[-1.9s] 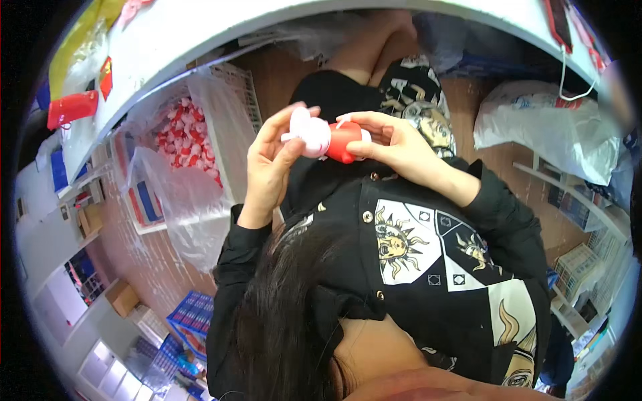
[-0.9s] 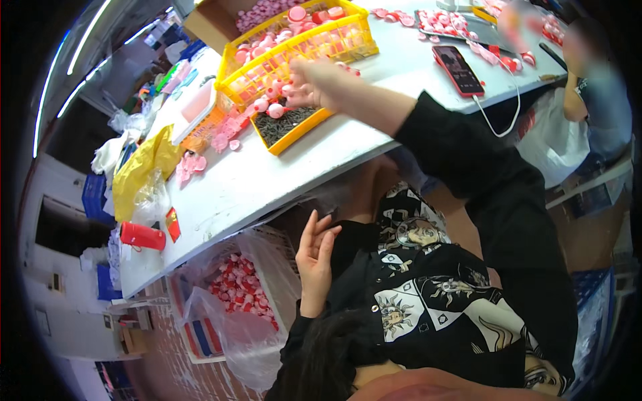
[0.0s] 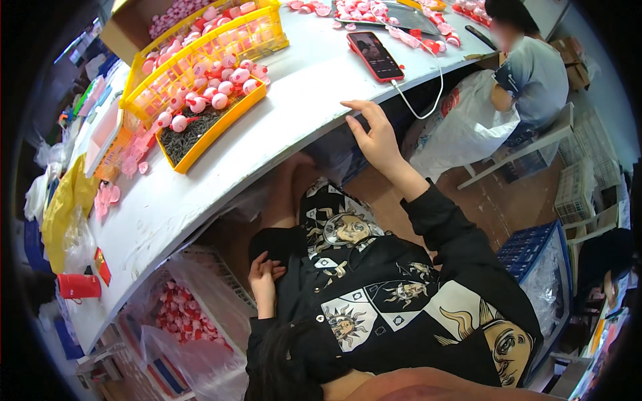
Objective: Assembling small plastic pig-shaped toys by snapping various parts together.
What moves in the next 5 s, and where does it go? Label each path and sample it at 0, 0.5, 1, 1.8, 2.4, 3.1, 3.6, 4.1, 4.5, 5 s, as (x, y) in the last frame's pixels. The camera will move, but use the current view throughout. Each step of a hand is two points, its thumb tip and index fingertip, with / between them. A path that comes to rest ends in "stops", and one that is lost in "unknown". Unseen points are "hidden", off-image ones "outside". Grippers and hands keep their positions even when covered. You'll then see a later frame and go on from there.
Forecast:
pig toy half shell with round face opening: hidden hidden hidden hidden hidden (298, 20) (297, 55) (299, 195) (275, 193) (283, 234)
left hand: (268, 260)/(267, 252) (268, 243)/(267, 235) unknown
right hand: (354, 116)/(350, 102) (314, 76)/(316, 55) (305, 13)/(315, 6) (305, 25)/(310, 25) (289, 9)/(294, 8) outside (292, 14)/(283, 20) (311, 186)/(285, 198) (291, 184)/(269, 200) (296, 221)/(275, 238)

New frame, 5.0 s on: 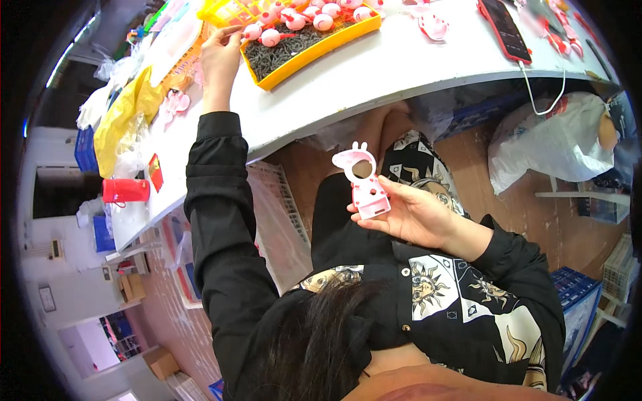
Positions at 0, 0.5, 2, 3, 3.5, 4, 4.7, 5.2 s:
pig toy half shell with round face opening: (366, 185) (364, 188) (391, 121) (371, 75) (380, 106) (360, 122) (367, 130) (357, 149)
small red plastic button: hidden hidden (389, 128) (374, 85) (383, 114) (364, 131) (371, 139) (362, 157)
pink face ball with red stem: (270, 38) (270, 38) (270, 38) (272, 38) (195, 106) (211, 194) (207, 196) (235, 164)
left hand: (240, 31)/(239, 26) (270, 22)/(258, 20) (371, 134)/(377, 123) (272, 41)/(263, 24) (210, 109)/(187, 101) (214, 193)/(205, 189) (206, 198)/(200, 188) (232, 172)/(222, 149)
right hand: (384, 176)/(356, 186) (383, 177)/(359, 192) (419, 119)/(381, 111) (396, 76)/(364, 77) (402, 102)/(370, 104) (384, 115)/(351, 122) (393, 125)/(358, 129) (385, 143)/(352, 146)

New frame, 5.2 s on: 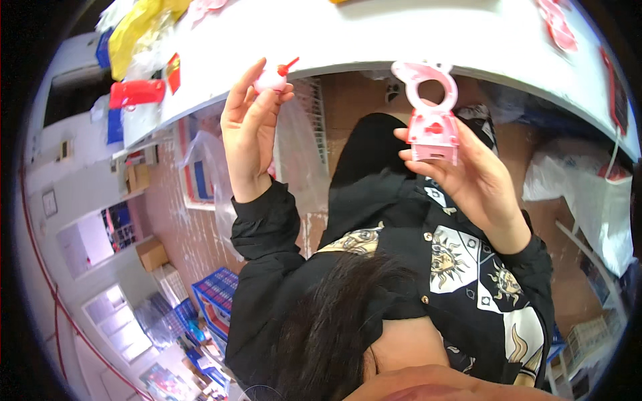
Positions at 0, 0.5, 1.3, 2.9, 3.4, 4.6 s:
pig toy half shell with round face opening: (432, 115) (438, 123) (439, 126) (437, 123) (439, 117) (481, 101)
small red plastic button: (434, 128) (440, 135) (438, 135) (436, 135) hidden (480, 110)
pink face ball with red stem: (270, 80) (341, 68) (427, 93) (448, 97) (447, 92) (513, 72)
left hand: (263, 91)/(257, 60) (347, 86)/(323, 49) (414, 120)/(406, 56) (407, 122)/(416, 77) (427, 135)/(436, 127) outside
right hand: (469, 128)/(426, 108) (471, 134)/(430, 117) (468, 137)/(426, 117) (469, 135)/(420, 120) (469, 131)/(436, 117) (513, 118)/(470, 95)

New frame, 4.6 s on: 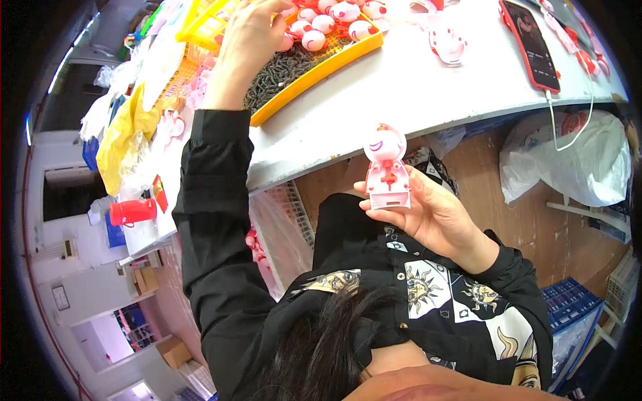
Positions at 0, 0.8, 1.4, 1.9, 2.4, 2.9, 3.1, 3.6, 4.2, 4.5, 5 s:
pig toy half shell with round face opening: (386, 170) (382, 176) (379, 179) (376, 182) (372, 185) (369, 189) (372, 191) (369, 185) (378, 163) (381, 167) (382, 170)
small red plastic button: (388, 178) (384, 185) (381, 188) (378, 190) (375, 195) (371, 199) (374, 201) (372, 194) (380, 172) (382, 177) (384, 180)
pink face ball with red stem: (383, 147) (378, 155) (374, 158) (371, 161) (367, 165) (364, 168) (367, 170) (365, 164) (375, 142) (377, 145) (379, 148)
small pink toy arm: hidden hidden hidden hidden hidden hidden hidden (336, 97) (350, 144) (363, 168) (363, 170)
left hand: (294, 16)/(297, 8) outside (259, 48)/(258, 45) (299, 37)/(291, 31) (287, 25)/(282, 21) (291, 30)/(288, 24) (290, 27)/(286, 21) (329, 96)/(328, 85) (334, 148)/(336, 136) (352, 174)/(357, 166) (344, 180)/(356, 166)
right hand: (416, 172)/(380, 167) (409, 180)/(376, 175) (406, 184)/(374, 178) (403, 186)/(372, 180) (402, 187)/(367, 182) (396, 191)/(364, 187) (399, 195)/(367, 189) (399, 188)/(365, 184) (408, 162)/(370, 163) (413, 168)/(375, 166) (413, 172)/(374, 169)

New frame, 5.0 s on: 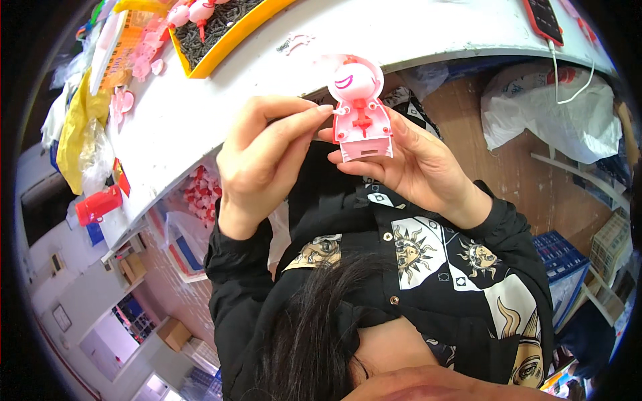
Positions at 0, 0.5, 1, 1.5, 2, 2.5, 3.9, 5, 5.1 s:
pig toy half shell with round face opening: (359, 109) (362, 117) (357, 121) (381, 103) (369, 104) (356, 129) (367, 109) stops
small red plastic button: (362, 122) (366, 130) (360, 135) (384, 116) (371, 117) (358, 137) (368, 122) hidden hidden
pink face ball with red stem: (353, 83) (354, 87) (349, 92) (375, 73) (363, 76) (346, 89) (360, 83) (354, 83) (360, 84)
small pink toy arm: (335, 111) (331, 122) (335, 122) (348, 105) (338, 107) hidden (335, 114) hidden hidden
small pink toy arm: (293, 47) (293, 47) (293, 47) (293, 47) (297, 42) (383, 115) (398, 104) (392, 107) (393, 108)
small dark metal spring: (282, 47) (282, 47) (282, 47) (282, 47) (282, 47) (282, 47) (268, 35) (371, 126) hidden
left hand: (311, 126)/(324, 107) (310, 138)/(320, 122) (312, 143)/(325, 123) (266, 59)/(266, 46) (285, 60)/(282, 50) (350, 123)/(357, 103) (263, 42)/(263, 30) (347, 132)/(360, 116) (351, 131)/(361, 115)
right hand: (400, 111)/(348, 109) (405, 113)/(346, 119) (406, 117)/(345, 119) (428, 104)/(364, 98) (412, 107)/(356, 102) (391, 123)/(344, 118) (408, 113)/(351, 103) (405, 115)/(356, 108) (405, 115)/(359, 107)

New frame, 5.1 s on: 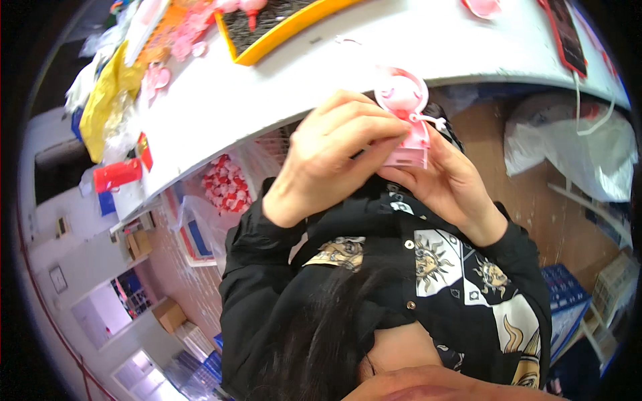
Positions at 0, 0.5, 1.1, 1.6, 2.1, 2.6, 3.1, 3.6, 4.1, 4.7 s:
pig toy half shell with round face opening: (406, 118) (406, 118) (407, 117) (391, 123) (336, 101) (308, 99) (305, 105) (318, 97) (318, 94) (355, 160)
small red plastic button: hidden (406, 129) (406, 127) (389, 133) (332, 112) (328, 111) (324, 109) (337, 110) (339, 107) hidden
pink face ball with red stem: (400, 93) (401, 92) (404, 92) (391, 94) (342, 78) (309, 77) (289, 79) hidden hidden hidden
small pink toy arm: hidden (376, 116) (377, 115) (361, 117) hidden hidden hidden hidden hidden hidden
small pink toy arm: (429, 119) (434, 116) (436, 116) (420, 121) (357, 109) (318, 116) (301, 125) (306, 112) (305, 117) (345, 172)
pink and red pig toy back shell: hidden hidden (172, 28) (227, 93) (226, 97) (252, 116) (248, 118) (277, 100) (281, 94) (339, 147)
left hand: (387, 136)/(401, 122) (176, 37)/(171, 30) (172, 44)/(170, 36) (208, 107)/(206, 95) (241, 108)/(218, 97) (274, 159)/(221, 115) (274, 158)/(220, 114) (278, 144)/(252, 102) (283, 143)/(250, 99) (341, 179)/(324, 145)
right hand: (438, 128)/(396, 115) (440, 119)/(390, 114) (443, 121)/(391, 115) (425, 129)/(374, 114) (347, 123)/(324, 92) (310, 138)/(305, 87) (297, 148)/(295, 90) (306, 144)/(310, 94) (310, 142)/(315, 90) (339, 193)/(343, 128)

